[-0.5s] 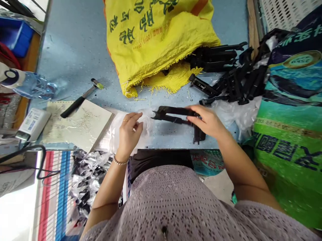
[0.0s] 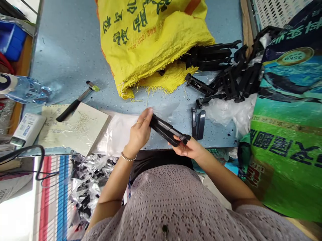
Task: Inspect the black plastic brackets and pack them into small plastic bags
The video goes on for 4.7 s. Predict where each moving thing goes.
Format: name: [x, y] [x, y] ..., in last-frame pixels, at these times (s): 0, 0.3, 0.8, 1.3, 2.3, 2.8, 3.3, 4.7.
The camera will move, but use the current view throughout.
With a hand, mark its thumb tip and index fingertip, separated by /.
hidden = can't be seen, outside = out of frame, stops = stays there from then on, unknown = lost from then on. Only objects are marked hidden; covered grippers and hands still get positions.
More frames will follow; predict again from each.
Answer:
black plastic bracket: [169, 131] [161, 116] [77, 203] hidden hidden hidden hidden hidden
black plastic bracket: [198, 123] [198, 123] [197, 125] [175, 125] [149, 120] [144, 126] [148, 148] [74, 209]
small clear plastic bag: [160, 114] [159, 111] [82, 202] hidden hidden hidden hidden hidden
small clear plastic bag: hidden hidden hidden hidden [132, 133] [132, 133] [137, 125] [80, 206]
stack of clear plastic bags: [121, 133] [121, 133] [121, 133] [121, 133] [121, 133] [121, 133] [121, 133] [116, 142]
left hand: [147, 126]/[153, 112] [163, 140]/[174, 129] [89, 197]/[87, 199] unknown
right hand: [174, 134]/[171, 143] [164, 131]/[165, 132] [203, 119]/[188, 113] [184, 132]/[182, 123] [151, 134]/[149, 129] [148, 139]/[144, 136] [165, 155]/[156, 156] [141, 136]/[133, 134]

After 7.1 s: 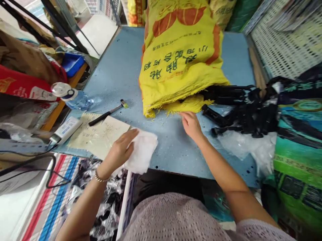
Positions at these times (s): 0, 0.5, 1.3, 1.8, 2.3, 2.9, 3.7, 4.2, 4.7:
black plastic bracket: hidden hidden [182, 111] [187, 143] [168, 141] [195, 157] stops
black plastic bracket: hidden hidden [185, 119] [185, 119] [185, 119] [176, 142] [175, 149] [195, 155] [195, 155]
black plastic bracket: hidden hidden hidden hidden hidden hidden [176, 99] [166, 135] [160, 140]
yellow woven sack: [181, 60] [190, 39] [195, 84] stops
right hand: [181, 118]/[175, 114] [192, 67]/[195, 59] [187, 100]/[185, 95] [184, 137]/[184, 141] [178, 137]/[176, 146] [182, 137]/[183, 137] [179, 108]/[181, 106] [173, 135]/[174, 149] [165, 151]/[170, 152]

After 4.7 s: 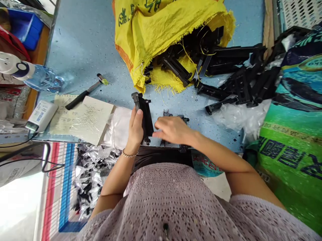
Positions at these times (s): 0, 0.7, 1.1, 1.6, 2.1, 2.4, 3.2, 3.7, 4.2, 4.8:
black plastic bracket: [184, 123] [184, 123] [184, 123] [184, 123] [184, 123] [184, 123] [184, 123] [191, 124] [193, 109] [193, 109]
black plastic bracket: [144, 118] [172, 122] stops
black plastic bracket: [177, 70] [171, 76] [158, 124] [149, 121] [159, 126] [163, 114] stops
black plastic bracket: hidden hidden hidden hidden [146, 70] [159, 83] [147, 116] [154, 120] [156, 122] [133, 124]
left hand: [142, 109]/[147, 108] [159, 116]/[154, 105] [158, 111]/[160, 108] [146, 109]/[149, 111] [160, 119]/[155, 115] [155, 113]/[156, 110] [146, 103]/[154, 113] [151, 108]/[157, 115] [145, 123]/[146, 116] [132, 131]/[130, 130]
right hand: [151, 129]/[158, 129] [172, 87]/[170, 80] [158, 105]/[163, 106] [160, 129]/[167, 132] [142, 71]/[147, 73] [157, 79]/[160, 89] [152, 129]/[159, 130] [191, 123]/[194, 125] [157, 138]/[156, 127] [141, 135]/[137, 133]

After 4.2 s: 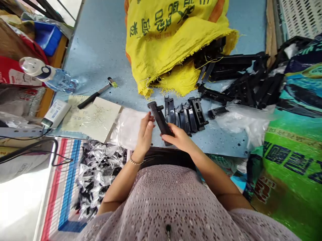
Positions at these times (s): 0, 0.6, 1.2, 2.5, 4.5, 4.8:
black plastic bracket: [170, 111] [170, 111] [170, 111] [160, 116] hidden hidden
black plastic bracket: [161, 123] [139, 123] [146, 137] [91, 186] hidden hidden
small clear plastic bag: hidden [133, 130] [134, 126] [95, 185] hidden hidden
left hand: [151, 123]/[152, 116] [138, 130]/[135, 130] [123, 133]/[127, 124] [102, 172]/[101, 175] unknown
right hand: [161, 137]/[160, 128] [146, 133]/[142, 132] [152, 140]/[151, 145] [168, 122]/[169, 119] [184, 127]/[187, 125] [180, 131]/[183, 127]

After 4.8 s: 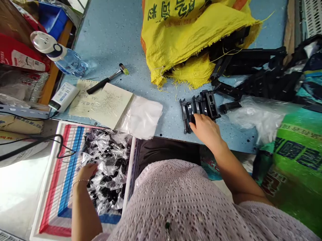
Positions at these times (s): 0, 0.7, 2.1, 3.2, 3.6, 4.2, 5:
black plastic bracket: [201, 106] [201, 106] [201, 106] [201, 106] [199, 113] [175, 112] [158, 123]
black plastic bracket: [189, 115] [178, 113] [164, 104] hidden hidden hidden hidden
left hand: [106, 161]/[101, 167] [156, 121]/[152, 123] [138, 121]/[146, 117] unknown
right hand: [191, 123]/[194, 120] [180, 124]/[178, 118] [165, 117]/[163, 117] [197, 119]/[196, 117] [205, 124]/[205, 119] [177, 122]/[171, 124] [158, 130]/[155, 133]

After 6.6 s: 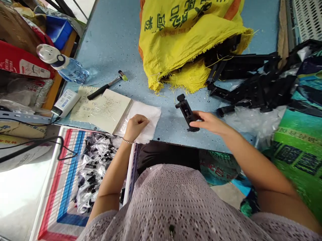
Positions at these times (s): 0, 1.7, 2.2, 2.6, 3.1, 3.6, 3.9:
black plastic bracket: [187, 113] [142, 129] hidden hidden hidden hidden hidden
black plastic bracket: [220, 92] [220, 92] [220, 92] [220, 92] [203, 89] [179, 119] [171, 112]
left hand: [149, 122]/[147, 124] [150, 143]/[147, 127] unknown
right hand: [189, 124]/[186, 115] [153, 147]/[145, 135] [165, 128]/[163, 126] [171, 123]/[169, 122] [201, 95]/[201, 88] [185, 107]/[186, 111] [173, 128]/[177, 133]

